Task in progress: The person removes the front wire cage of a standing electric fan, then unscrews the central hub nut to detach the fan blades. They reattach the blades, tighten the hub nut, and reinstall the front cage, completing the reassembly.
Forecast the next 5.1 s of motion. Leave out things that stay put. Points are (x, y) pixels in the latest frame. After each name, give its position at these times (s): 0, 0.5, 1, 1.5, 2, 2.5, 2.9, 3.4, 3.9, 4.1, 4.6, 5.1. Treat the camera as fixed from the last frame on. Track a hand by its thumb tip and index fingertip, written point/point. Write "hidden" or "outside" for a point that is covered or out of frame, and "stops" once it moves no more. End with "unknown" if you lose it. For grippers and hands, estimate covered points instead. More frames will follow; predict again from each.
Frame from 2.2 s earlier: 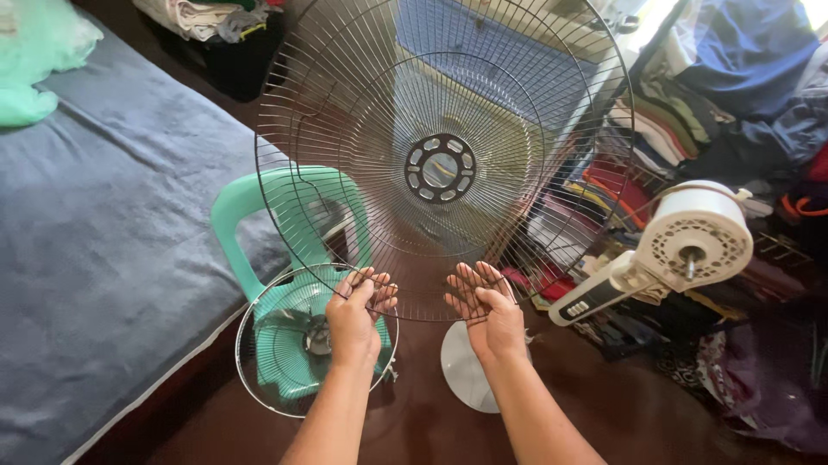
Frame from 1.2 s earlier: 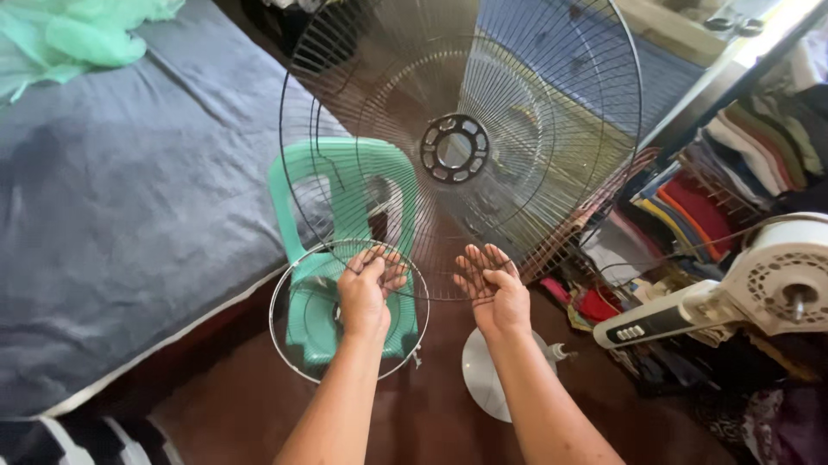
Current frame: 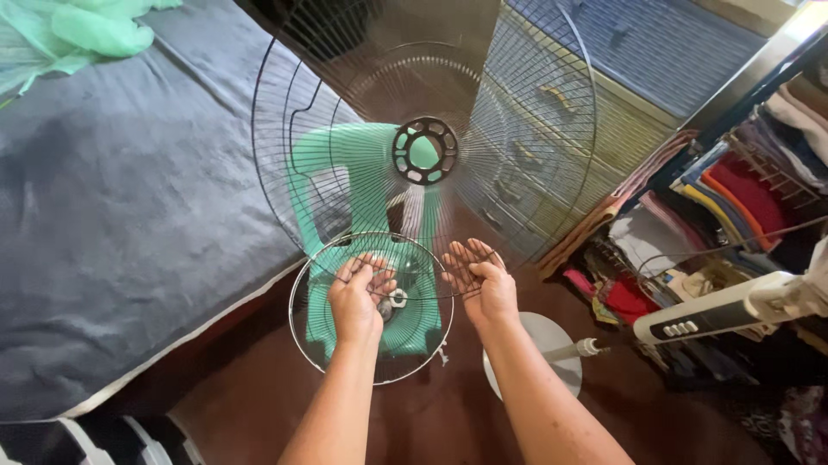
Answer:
black wire fan grille: (424, 151) (395, 168) (390, 174) (384, 185) (382, 195) (378, 202) (366, 207) (362, 221) (362, 225) (363, 227) (362, 234) (364, 241)
left hand: (367, 265)/(369, 258) (348, 278)/(350, 270) (349, 278)/(349, 272) (348, 283)/(348, 277) (349, 289)/(349, 282) (350, 292)/(350, 286) (343, 298)/(342, 292) (343, 310)/(342, 303) (342, 313)/(341, 305) (343, 314)/(342, 307) (344, 315)/(343, 310) (345, 320)/(345, 313)
right hand: (477, 267)/(472, 243) (451, 272)/(448, 250) (445, 268)/(441, 249) (439, 273)/(434, 255) (435, 277)/(430, 259) (430, 277)/(426, 260) (421, 280)/(417, 263) (418, 290)/(413, 273) (415, 294)/(412, 277) (415, 296)/(412, 280) (413, 298)/(410, 282) (413, 303)/(410, 288)

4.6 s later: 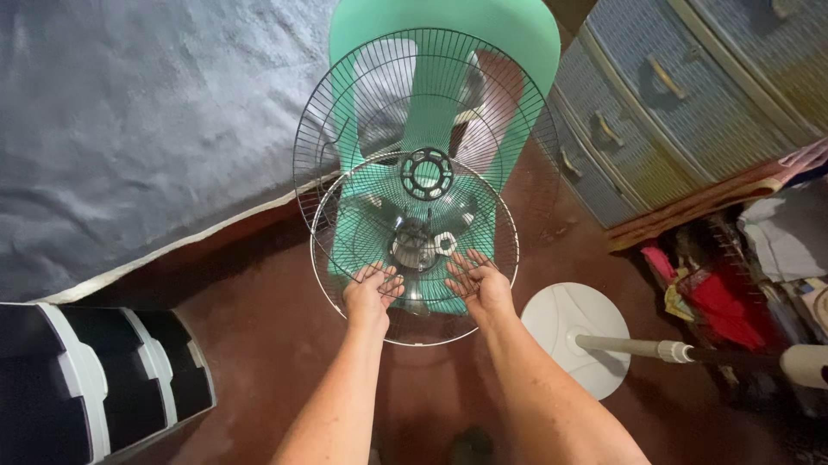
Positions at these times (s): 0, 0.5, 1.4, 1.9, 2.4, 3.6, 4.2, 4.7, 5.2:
black wire fan grille: (426, 174) (423, 184) (422, 198) (418, 206) (415, 213) (414, 227) (415, 228) (409, 249) (409, 249)
left hand: (381, 272)/(380, 264) (380, 277)/(380, 268) (382, 285)/(382, 279) (383, 287)/(381, 285) (378, 275)/(377, 283) (370, 276)/(366, 292) (374, 271)/(364, 294) (384, 253)/(353, 259) (393, 232)/(383, 227)
right hand: (473, 272)/(469, 250) (468, 277)/(465, 256) (469, 281)/(467, 267) (470, 284)/(468, 277) (468, 287)/(465, 284) (473, 276)/(470, 277) (464, 272)/(474, 278) (458, 255)/(476, 253) (463, 231)/(458, 222)

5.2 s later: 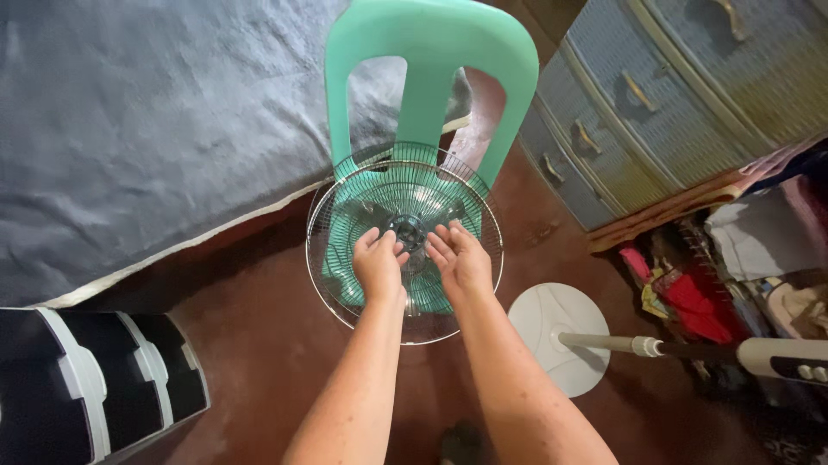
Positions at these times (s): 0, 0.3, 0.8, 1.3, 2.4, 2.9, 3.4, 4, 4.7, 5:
left hand: (388, 233)/(378, 228) (389, 229)/(389, 224) (396, 218)/(399, 217) (417, 211)/(422, 212) (553, 188)/(558, 185) (679, 194)/(668, 188) (787, 212)/(776, 204) outside outside outside
right hand: (456, 231)/(451, 222) (460, 229)/(451, 221) (473, 226)/(460, 217) (507, 218)/(488, 211) (693, 211)/(662, 203) (823, 231)/(789, 220) outside outside outside outside

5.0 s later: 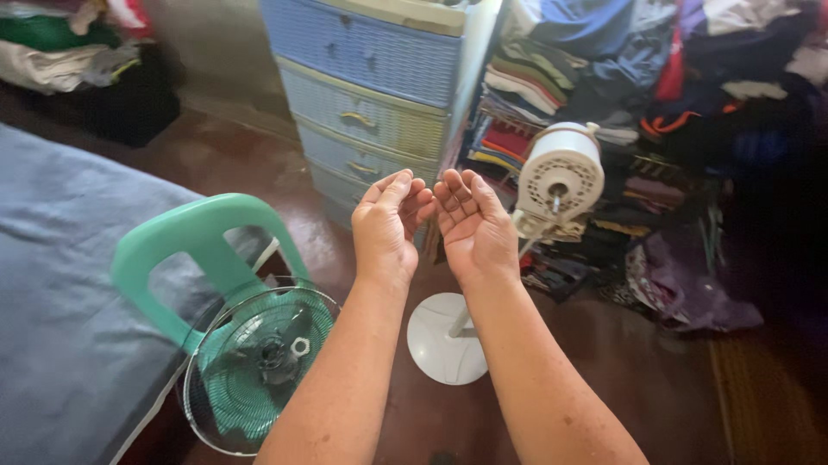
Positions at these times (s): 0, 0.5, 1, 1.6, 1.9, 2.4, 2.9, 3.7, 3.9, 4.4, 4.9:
left hand: (403, 178)/(405, 177) (453, 166)/(457, 164) (504, 166)/(507, 167) (554, 180)/(558, 176) (554, 187)/(556, 175) (552, 190)/(574, 166) (547, 187)/(559, 169) (574, 157)/(563, 152) (572, 157)/(562, 152) (561, 171)/(552, 153) (545, 193)/(541, 202)
right hand: (480, 182)/(468, 177) (519, 182)/(512, 173) (577, 175)/(572, 168) (595, 186)/(594, 174) (583, 188)/(586, 172) (584, 188)/(589, 158) (579, 203)/(586, 176) (597, 165)/(610, 165) (595, 167)/(611, 166) (586, 176)/(611, 170) (592, 189)/(611, 178)

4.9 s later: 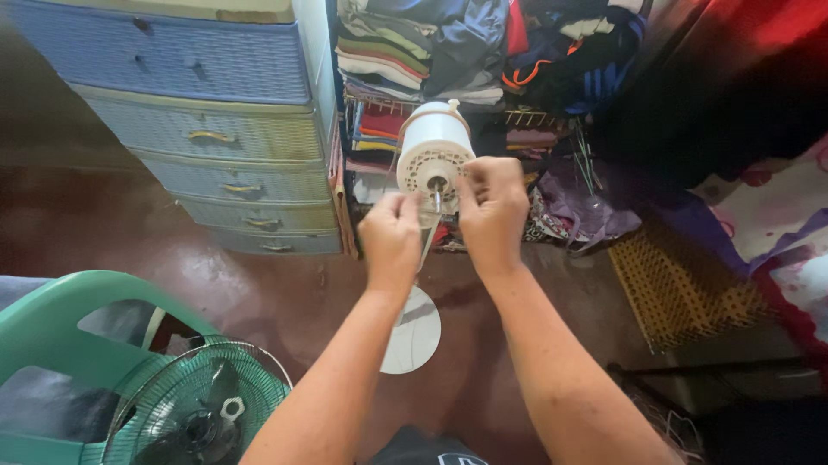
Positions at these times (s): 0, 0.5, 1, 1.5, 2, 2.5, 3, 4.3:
left hand: (414, 191)/(413, 200) (438, 191)/(436, 205) (436, 193)/(448, 207) (439, 193)/(433, 213) (434, 195)/(437, 220) (438, 199)/(443, 215) (439, 195)/(442, 210) (422, 191)/(431, 212)
right hand: (457, 177)/(470, 162) (450, 181)/(446, 169) stops

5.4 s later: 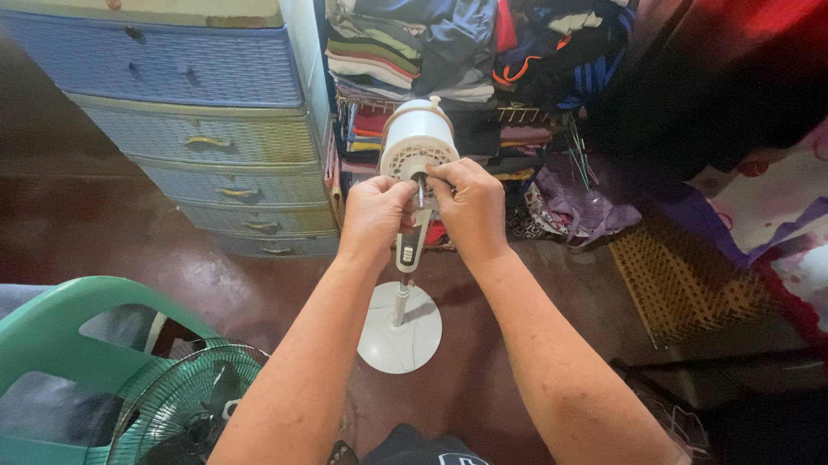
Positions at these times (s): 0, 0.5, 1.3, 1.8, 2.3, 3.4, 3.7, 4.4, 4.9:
left hand: (413, 183)/(412, 193) (408, 182)/(410, 194) (411, 184)/(411, 195) (411, 184)/(413, 194) (424, 194)/(425, 219) stops
right hand: (433, 180)/(431, 168) (431, 179)/(430, 168) (430, 184)/(426, 182) (429, 188)/(426, 188) (431, 179)/(432, 167) stops

